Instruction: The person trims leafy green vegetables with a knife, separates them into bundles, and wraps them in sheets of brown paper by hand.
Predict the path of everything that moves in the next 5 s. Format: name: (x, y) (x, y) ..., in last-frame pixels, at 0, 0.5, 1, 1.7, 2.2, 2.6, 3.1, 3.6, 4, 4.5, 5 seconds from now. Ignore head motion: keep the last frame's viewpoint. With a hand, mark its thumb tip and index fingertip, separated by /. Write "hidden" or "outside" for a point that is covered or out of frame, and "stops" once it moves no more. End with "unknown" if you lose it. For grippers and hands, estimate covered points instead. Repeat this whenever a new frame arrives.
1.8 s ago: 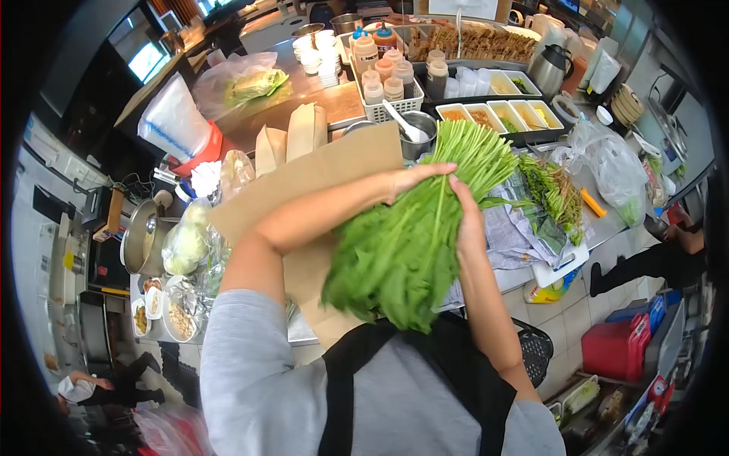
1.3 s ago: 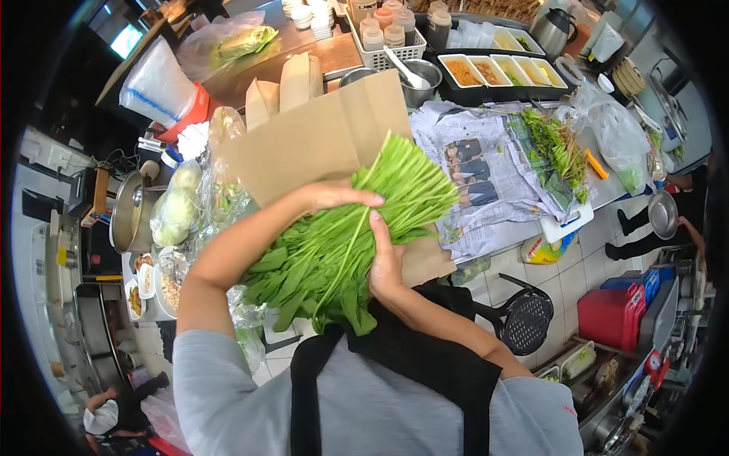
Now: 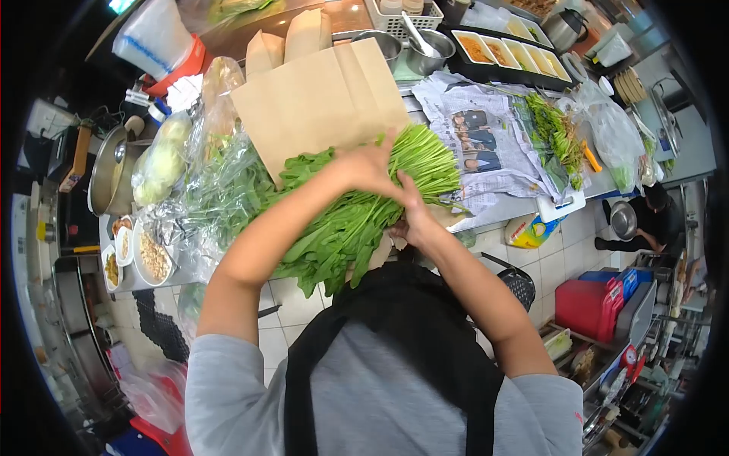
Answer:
bunch of leafy greens: (359, 211) (347, 201) (368, 226) (359, 206) (357, 201) (341, 205) (320, 217) (326, 207) (302, 204) (276, 251) (269, 247)
brown paper sheet: (330, 131) (344, 145) (374, 167) (364, 164) (362, 161) (362, 163) (377, 182) (377, 198) (370, 192) (369, 190) (371, 184)
left hand: (409, 202)/(394, 134) (382, 213)/(395, 157) (415, 255)/(407, 188) (386, 214)/(379, 175) (385, 210)/(379, 178) (381, 196)/(376, 166) (386, 251)/(401, 227) (382, 243)/(373, 197) (375, 227)/(368, 182) (369, 233)/(364, 185) (368, 210)/(360, 181)
right hand: (402, 170)/(385, 185) (422, 249)/(414, 226) (430, 230)/(429, 231) (487, 174)/(495, 158) (429, 224)/(421, 205) (404, 190)/(392, 162) (416, 212)/(400, 187) (416, 226)/(388, 186) (408, 215)/(383, 182) (398, 210)/(372, 172) (388, 205)/(371, 163)

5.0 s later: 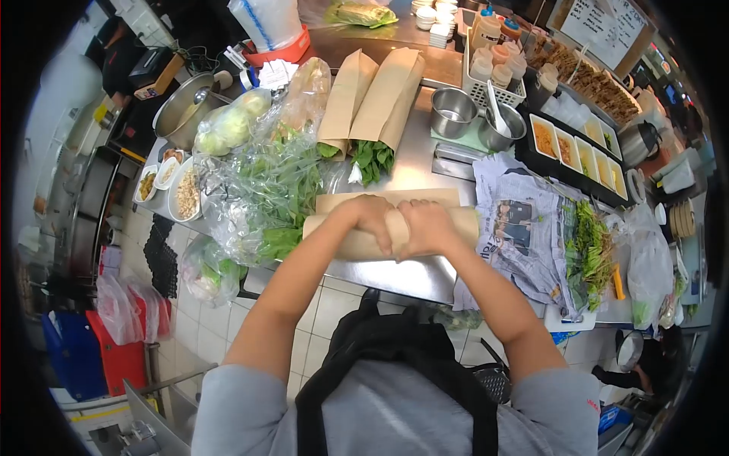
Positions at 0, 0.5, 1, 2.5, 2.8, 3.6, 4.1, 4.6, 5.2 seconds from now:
bunch of leafy greens: (285, 241) (305, 278) (327, 314) hidden hidden hidden hidden (376, 248) (396, 226)
brown paper sheet: (393, 228) (400, 214) (396, 240) hidden hidden hidden (479, 281) (408, 335) (414, 307)
red rubber band: hidden hidden hidden hidden hidden (376, 124) (418, 261) hidden hidden
left hand: (383, 250)/(389, 223) (388, 219)/(381, 193) (399, 236)/(394, 231) (232, 49)/(239, 46) (233, 44)/(239, 41) (369, 128)/(377, 129) (391, 264)/(404, 265) (236, 176)/(263, 126) (314, 227)/(327, 176)
right hand: (403, 254)/(405, 211) (399, 254)/(405, 217) (424, 241)/(407, 230) unknown

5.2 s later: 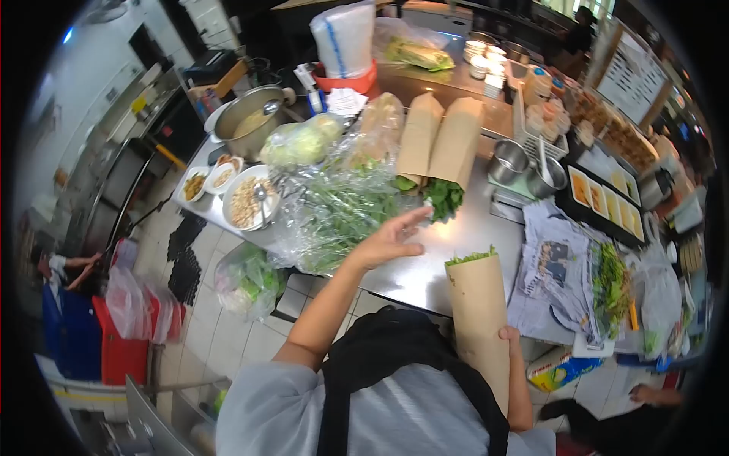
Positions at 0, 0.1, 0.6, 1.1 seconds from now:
brown paper sheet: (481, 328) (480, 326) (484, 313) (486, 275)
left hand: (423, 251)/(428, 208) (427, 259)/(435, 215) (441, 292)/(453, 260) (346, 183)/(352, 170)
right hand: (499, 323)/(474, 307) (500, 318)/(474, 302) (507, 305)/(474, 294) (500, 271)/(463, 263)

